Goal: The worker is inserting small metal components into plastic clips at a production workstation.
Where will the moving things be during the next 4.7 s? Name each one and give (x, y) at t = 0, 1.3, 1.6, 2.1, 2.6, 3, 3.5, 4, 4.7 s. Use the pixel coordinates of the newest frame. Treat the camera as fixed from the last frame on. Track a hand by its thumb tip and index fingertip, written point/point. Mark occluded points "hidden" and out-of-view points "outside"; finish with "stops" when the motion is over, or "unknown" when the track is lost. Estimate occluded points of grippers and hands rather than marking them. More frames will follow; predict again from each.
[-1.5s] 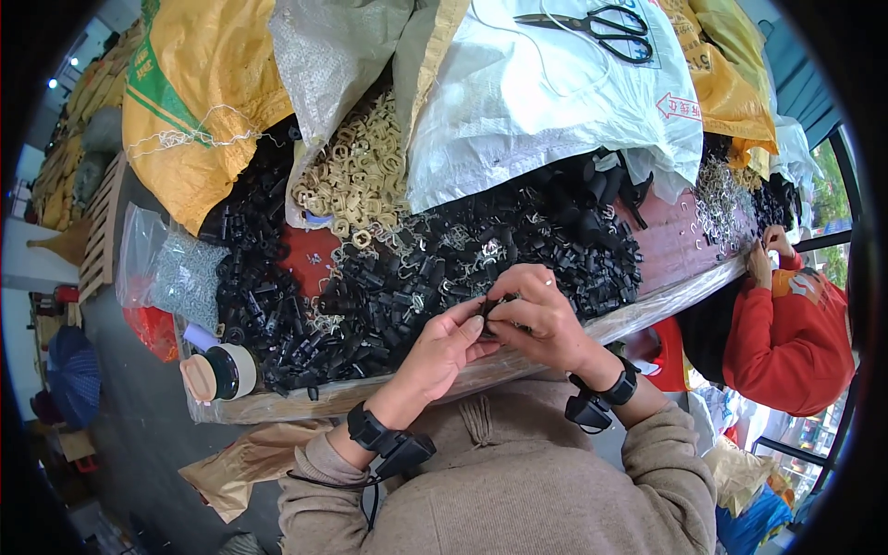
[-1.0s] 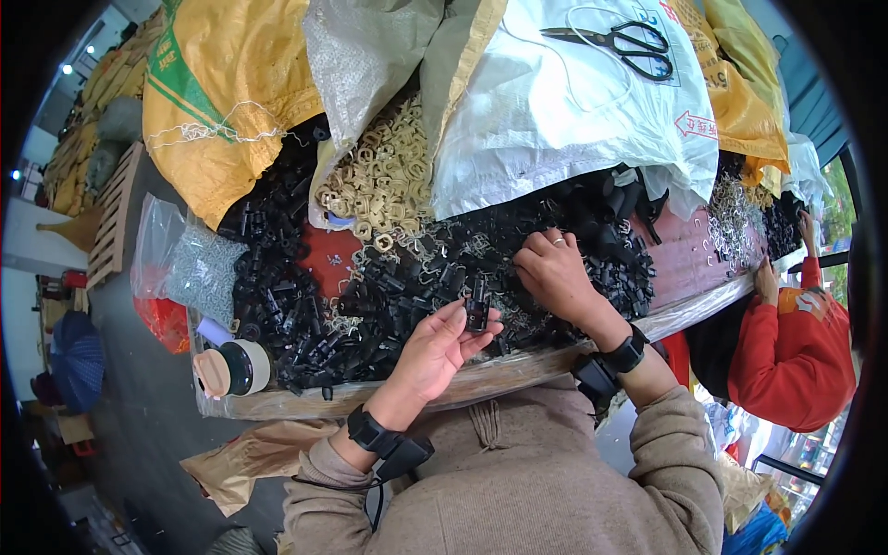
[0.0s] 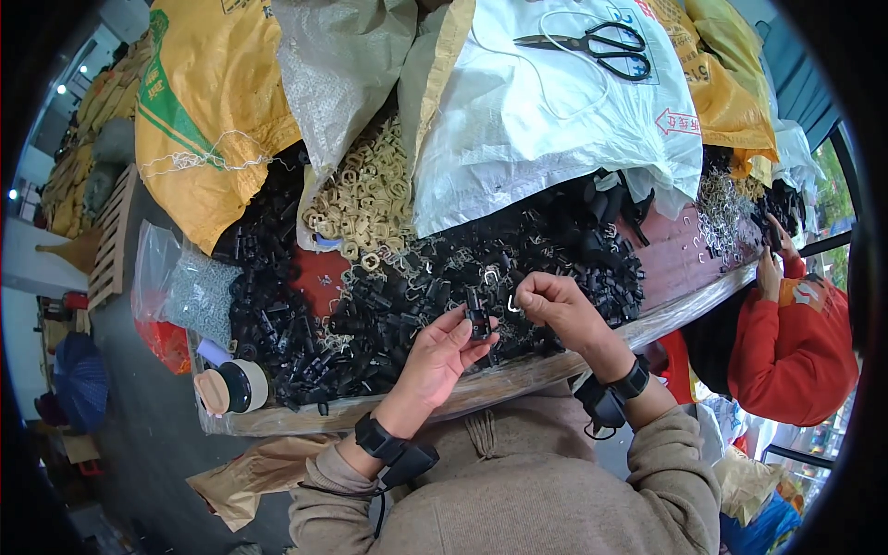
black plastic clip body: (477, 314) (489, 315) (495, 320) (502, 325) (493, 314) (433, 319) (405, 328) (408, 324) (457, 310)
small U-shaped metal piece: (512, 302) (504, 326) (503, 323) (502, 318) (500, 313) (439, 316) (411, 326) hidden hidden
left hand: (464, 321)/(480, 306) (477, 331)/(484, 305) (483, 335)/(492, 312) (491, 338)/(506, 325) (487, 341)/(496, 330) (432, 337)/(440, 318) (402, 342)/(409, 322) (404, 341)/(411, 319) (452, 326)/(459, 309)
right hand: (522, 293)/(524, 307) (514, 328)/(522, 329) (515, 338)/(522, 334) (519, 342)/(522, 336) (507, 339)/(519, 329) (448, 283)/(454, 274) (415, 259)/(410, 252) (421, 251)/(414, 244) (504, 299)/(513, 292)

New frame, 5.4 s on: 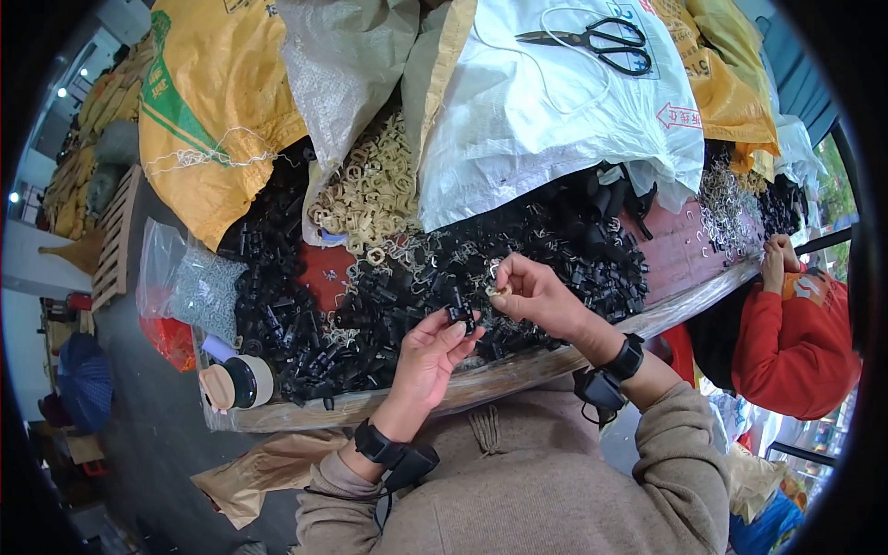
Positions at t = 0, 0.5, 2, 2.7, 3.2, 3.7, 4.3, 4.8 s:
black plastic clip body: (459, 311) (472, 318) (461, 307) (484, 320) (491, 333) (469, 316) (480, 314) (482, 320)
beige plastic ring piece: (497, 290) (508, 299) (462, 314) (486, 323) (477, 323) (469, 323) (480, 324) (482, 328)
black cylindrical plastic housing: hidden hidden hidden hidden hidden hidden (593, 245) (620, 260)
left hand: (459, 326)/(466, 308) (469, 330)/(476, 315) (455, 320)/(459, 305) (480, 329)/(479, 308) (485, 329)/(494, 319) (458, 320)/(473, 316) (469, 319)/(484, 312) (472, 325)/(483, 312)
right hand: (498, 292)/(502, 292) (511, 288)/(513, 307) (514, 303)/(505, 291) (499, 329)/(494, 306) (503, 346)/(504, 320) (753, 307)/(757, 300) (595, 253)/(606, 230) (619, 275)/(627, 246)

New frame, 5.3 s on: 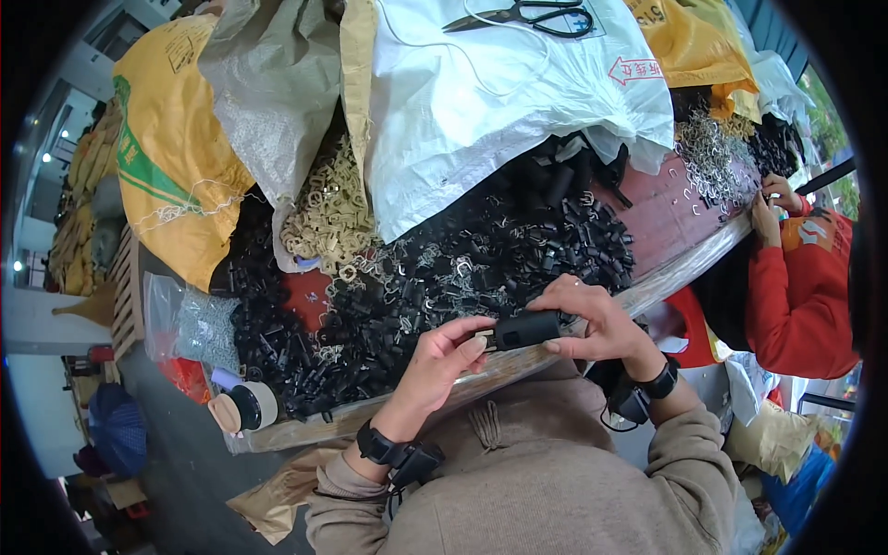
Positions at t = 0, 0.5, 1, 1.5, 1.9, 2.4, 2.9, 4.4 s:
black cylindrical plastic housing: (527, 330) (518, 335) (514, 339) (513, 360) (516, 358) (590, 342) hidden hidden
black plastic clip body: hidden hidden hidden hidden hidden hidden (349, 295) (333, 321)
left hand: (481, 340)/(490, 321) (480, 342)/(480, 321) (478, 340)/(481, 321) (480, 338)/(479, 309) (495, 330)/(490, 303) (467, 328)/(472, 310) (356, 300)/(342, 277) (338, 324)/(346, 302)
right hand: (552, 346)/(540, 305) (541, 358)/(530, 314) (531, 363)/(523, 321) (514, 400)/(493, 310) (517, 396)/(482, 311) (604, 338)/(581, 309) (651, 366)/(656, 354) (586, 209)/(583, 196)

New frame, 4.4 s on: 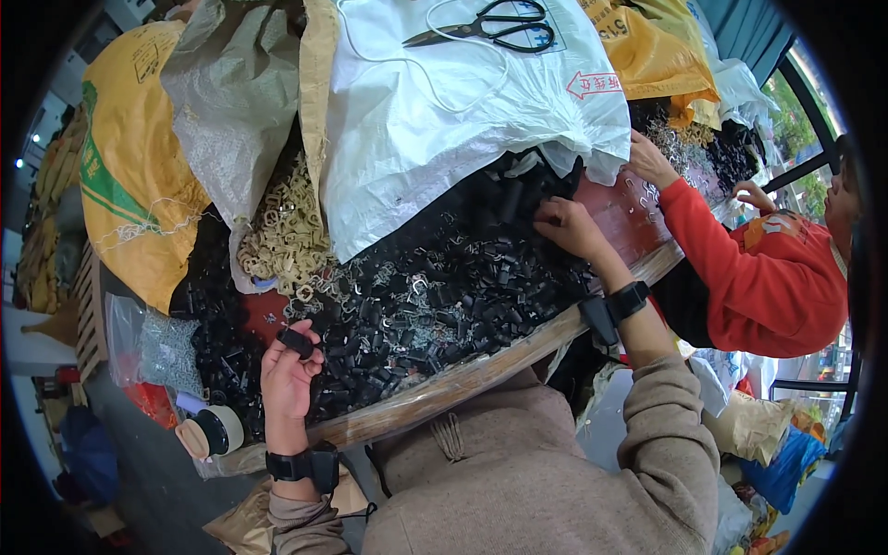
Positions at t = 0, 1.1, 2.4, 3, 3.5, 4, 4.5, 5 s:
right hand: (544, 223)/(541, 211) (542, 215)/(539, 193) (542, 193)/(546, 183) (545, 194)/(542, 185) (537, 185)/(539, 175) (536, 179)/(537, 175) stops

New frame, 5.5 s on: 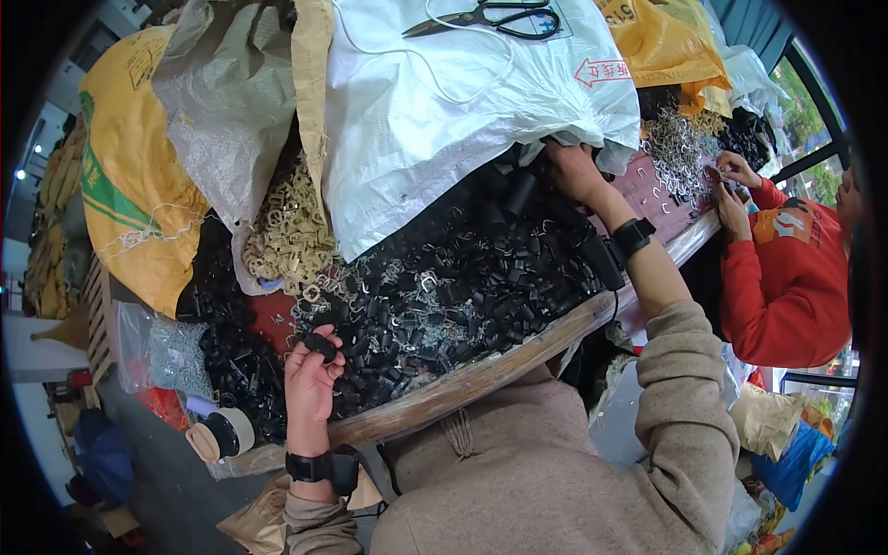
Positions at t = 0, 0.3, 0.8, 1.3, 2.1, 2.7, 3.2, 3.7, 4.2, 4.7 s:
black plastic clip body: (319, 345) (319, 346) (319, 346) (321, 342) (316, 346) (316, 346) (312, 337) (377, 336) (446, 341) (456, 343)
right hand: (553, 164)/(550, 156) (572, 162)/(572, 150) (552, 177)/(551, 170) (550, 166)/(555, 166) (550, 169)/(548, 163) (550, 173)/(543, 161) (561, 178)/(553, 166) (547, 264)/(548, 258) (473, 343)/(465, 339) (469, 354)/(462, 349)

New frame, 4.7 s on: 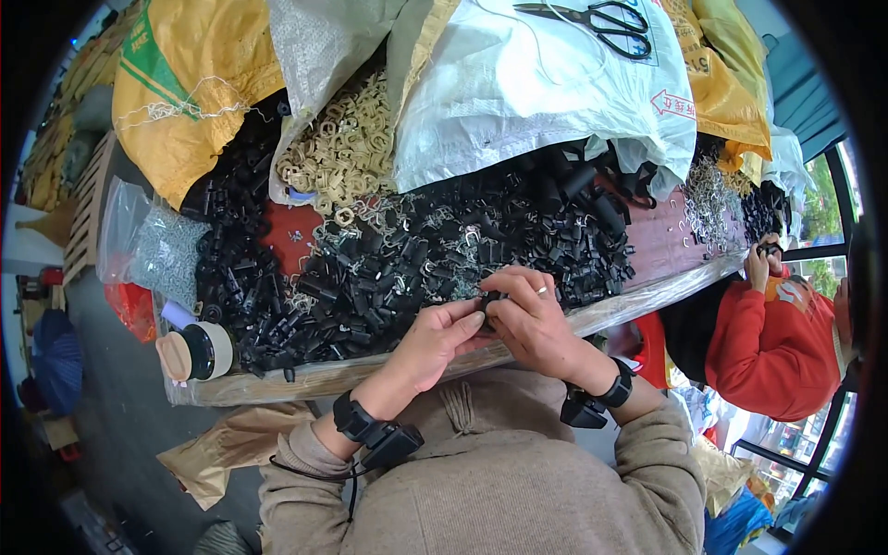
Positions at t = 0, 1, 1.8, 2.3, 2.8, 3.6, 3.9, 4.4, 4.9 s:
black plastic clip body: (488, 305) (430, 305) (455, 286) (451, 285) (456, 291) (476, 302) (477, 301) (473, 308) (461, 311)
small U-shaped metal piece: hidden hidden (490, 273) (467, 295) (477, 297) (480, 318) (480, 317) hidden hidden
left hand: (478, 313)/(492, 304) (425, 314)/(436, 300) (439, 294)/(451, 283) (435, 294)/(452, 284) (444, 301)/(456, 293) (459, 311)/(472, 306) (460, 310)/(473, 306) (459, 316)/(466, 307) (453, 317)/(460, 311)
right hand: (500, 320)/(497, 312) (476, 249)/(478, 240) (493, 270)/(486, 265) (479, 301)/(471, 296) (488, 300)/(489, 301) (491, 307)/(492, 310) (494, 304)/(495, 310) (488, 324)/(497, 319) (481, 327)/(488, 318)

